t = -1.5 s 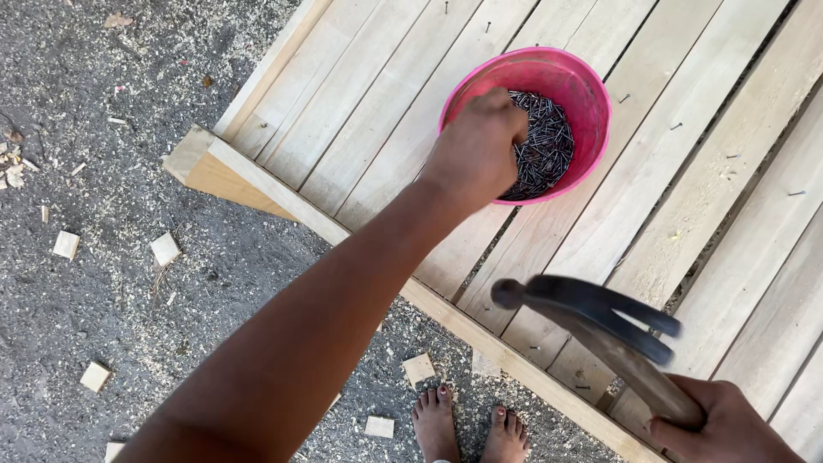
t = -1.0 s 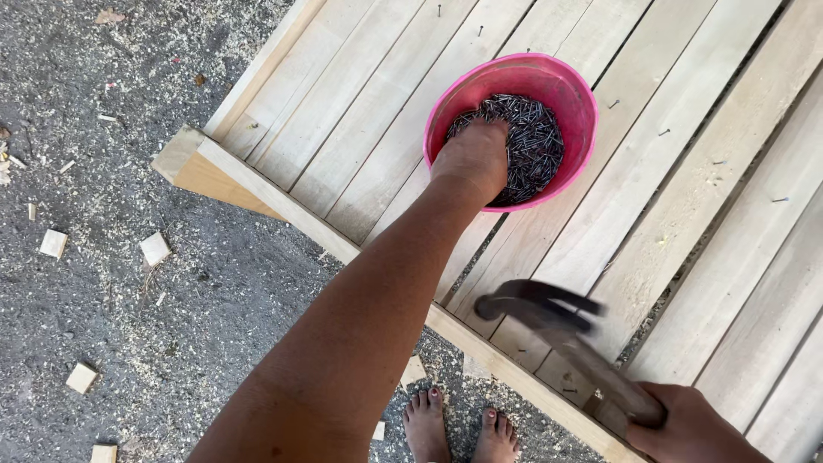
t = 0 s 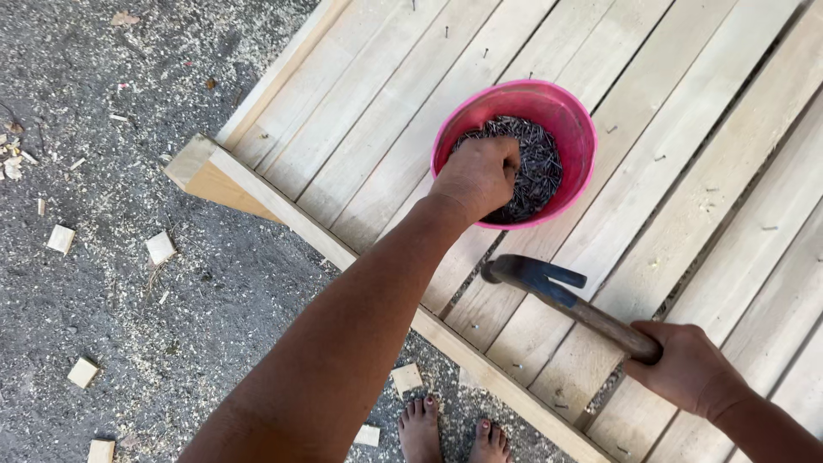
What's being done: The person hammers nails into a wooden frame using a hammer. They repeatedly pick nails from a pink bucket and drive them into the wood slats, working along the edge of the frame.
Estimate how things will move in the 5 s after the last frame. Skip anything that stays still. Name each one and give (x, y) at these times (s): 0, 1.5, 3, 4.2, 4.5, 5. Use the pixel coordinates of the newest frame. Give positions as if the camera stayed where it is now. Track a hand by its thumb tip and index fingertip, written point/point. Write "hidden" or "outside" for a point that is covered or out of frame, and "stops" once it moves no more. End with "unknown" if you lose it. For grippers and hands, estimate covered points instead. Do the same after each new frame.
claw hammer with wooden handle: (579, 309) (554, 297) (487, 301) (492, 293) (480, 303) (486, 295)
small steel nail: hidden (418, 273) hidden (439, 287) stops
left hand: (506, 171)/(512, 169) (410, 277)/(419, 277) (386, 252)/(392, 241) (378, 244)/(391, 250) (382, 245)/(394, 250) (390, 249)/(400, 254)
right hand: (622, 363)/(629, 332) (588, 338)/(601, 315) (512, 345)/(516, 331) (500, 361)/(515, 355) (511, 364)/(519, 350) (513, 365)/(526, 359)

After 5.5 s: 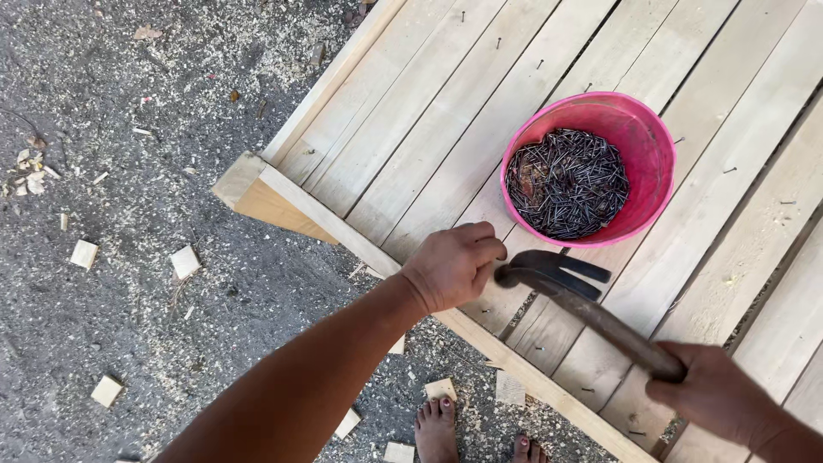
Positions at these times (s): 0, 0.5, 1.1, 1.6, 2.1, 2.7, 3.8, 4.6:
claw hammer with wooden handle: (592, 313) (589, 274) (598, 251) (601, 242) (595, 223) (577, 225) (566, 210) (596, 212)
pink bucket of nails: (588, 170) (591, 170) (577, 139) (583, 111) stops
left hand: (492, 262)/(499, 260) (549, 154)/(552, 149) (569, 147)/(577, 102) (576, 127)/(581, 125) (567, 93)/(568, 82) (552, 79)/(554, 76) (517, 69)/(538, 61) (574, 50)/(566, 43)
right hand: (647, 388)/(648, 368) (635, 317)/(635, 292) (642, 289)/(642, 265) (648, 278)/(647, 257) (641, 256)/(641, 240) (617, 258)/(623, 243) (603, 236)/(611, 222) (641, 241)/(644, 234)

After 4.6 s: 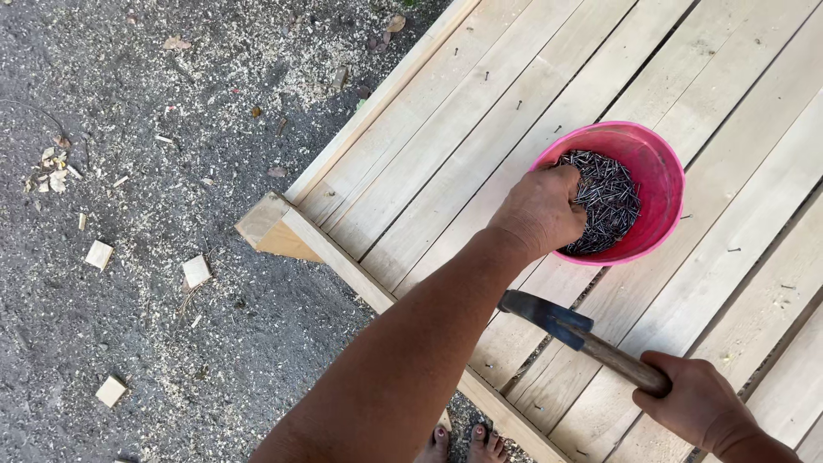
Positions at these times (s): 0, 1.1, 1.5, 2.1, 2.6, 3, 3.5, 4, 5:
claw hammer with wooden handle: (593, 345) (591, 368) (566, 354) (528, 391) (509, 417) (531, 410) (521, 421) (498, 428) (544, 405)
small steel nail: hidden (456, 319) (448, 334) (442, 349) stops
left hand: (579, 209)/(571, 200) (446, 332)/(452, 331) (422, 335)/(427, 334) (395, 345)/(402, 340) (394, 345)/(409, 342) (401, 322)/(407, 325) (403, 326)/(409, 330) (408, 328)/(415, 334) (434, 308)/(445, 308)
right hand: (637, 393)/(641, 381) (632, 419)/(640, 397) (596, 394)/(604, 375) (562, 462)/(571, 437) outside/(552, 444) outside outside outside (603, 448)/(604, 436)

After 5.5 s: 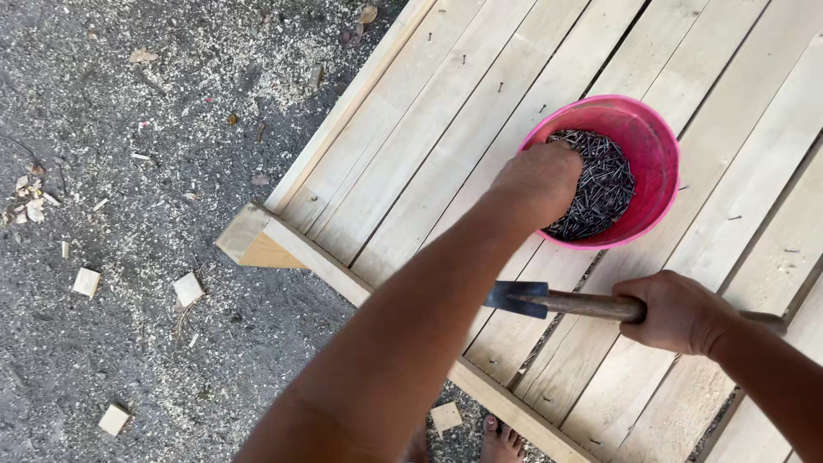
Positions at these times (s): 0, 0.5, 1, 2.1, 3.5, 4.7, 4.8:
claw hammer with wooden handle: (572, 304) (577, 288) (566, 286) (546, 292) (516, 296) (462, 329) (456, 328)
small steel nail: hidden hidden hidden hidden (357, 279) (346, 299) (344, 300)
left hand: (563, 180)/(578, 177) (570, 184)/(577, 185) (558, 167)/(574, 167) (532, 173)/(529, 170) (358, 284)/(359, 284) (344, 299)/(346, 290) (342, 299)/(346, 284)
right hand: (619, 324)/(622, 313) (623, 307)/(632, 301) (609, 301)/(618, 294) (585, 310)/(593, 301) (550, 314)/(558, 304) (484, 379)/(497, 368) (474, 380)/(486, 370)

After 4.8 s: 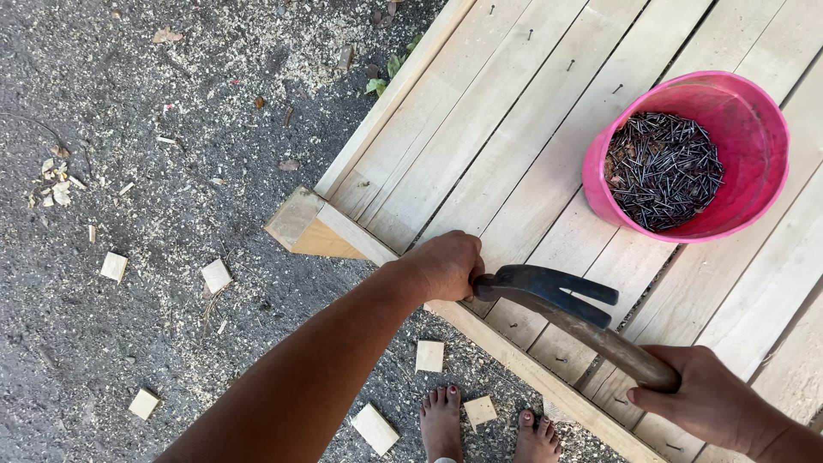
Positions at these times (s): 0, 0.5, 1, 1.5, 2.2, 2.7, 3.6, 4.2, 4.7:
claw hammer with wooden handle: (592, 332) (588, 347) (592, 343) (614, 325) (606, 300) (597, 275) outside outside (521, 56)
small steel nail: (469, 297) (471, 289) (472, 281) (473, 273) (474, 261) (432, 156) outside outside outside
left hand: (468, 296)/(471, 279) (469, 300)/(472, 293) (468, 287)/(475, 284) (484, 306)/(488, 291) (472, 272)/(479, 267) (428, 161)/(432, 156) outside outside outside
right hand: (626, 393)/(636, 382) (630, 409)/(642, 400) (626, 416)/(645, 415) (664, 393)/(670, 377) (655, 351)/(654, 324) (642, 316)/(646, 291) outside outside (471, 50)/(485, 87)

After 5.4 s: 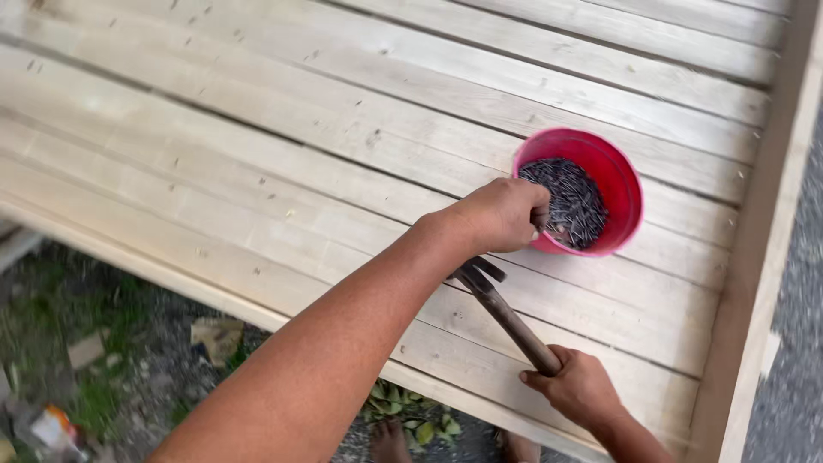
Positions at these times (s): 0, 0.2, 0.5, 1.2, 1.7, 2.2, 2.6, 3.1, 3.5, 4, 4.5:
claw hammer with wooden handle: (508, 319) (491, 335) (497, 345) (515, 338) (488, 322) (475, 311) (448, 313) (444, 304) (449, 318) (442, 322) (445, 335)
left hand: (530, 227)/(537, 225) (546, 238)/(558, 236) (580, 245)/(591, 250) (522, 258)/(530, 259) (504, 244)/(512, 245) (502, 250)/(507, 246) (505, 283)/(511, 264) (490, 261)/(486, 261) (527, 287)/(535, 289) (527, 290)/(537, 292) (527, 294)/(535, 296)
right hand: (523, 377)/(541, 378) (502, 389)/(519, 391) (499, 398)/(513, 407) (474, 375)/(479, 393) (453, 360)/(457, 367) (422, 340)/(428, 354) (401, 300)/(399, 317) (398, 285)/(394, 301) (402, 300)/(398, 319) (397, 301)/(396, 323) (396, 312)/(394, 334)

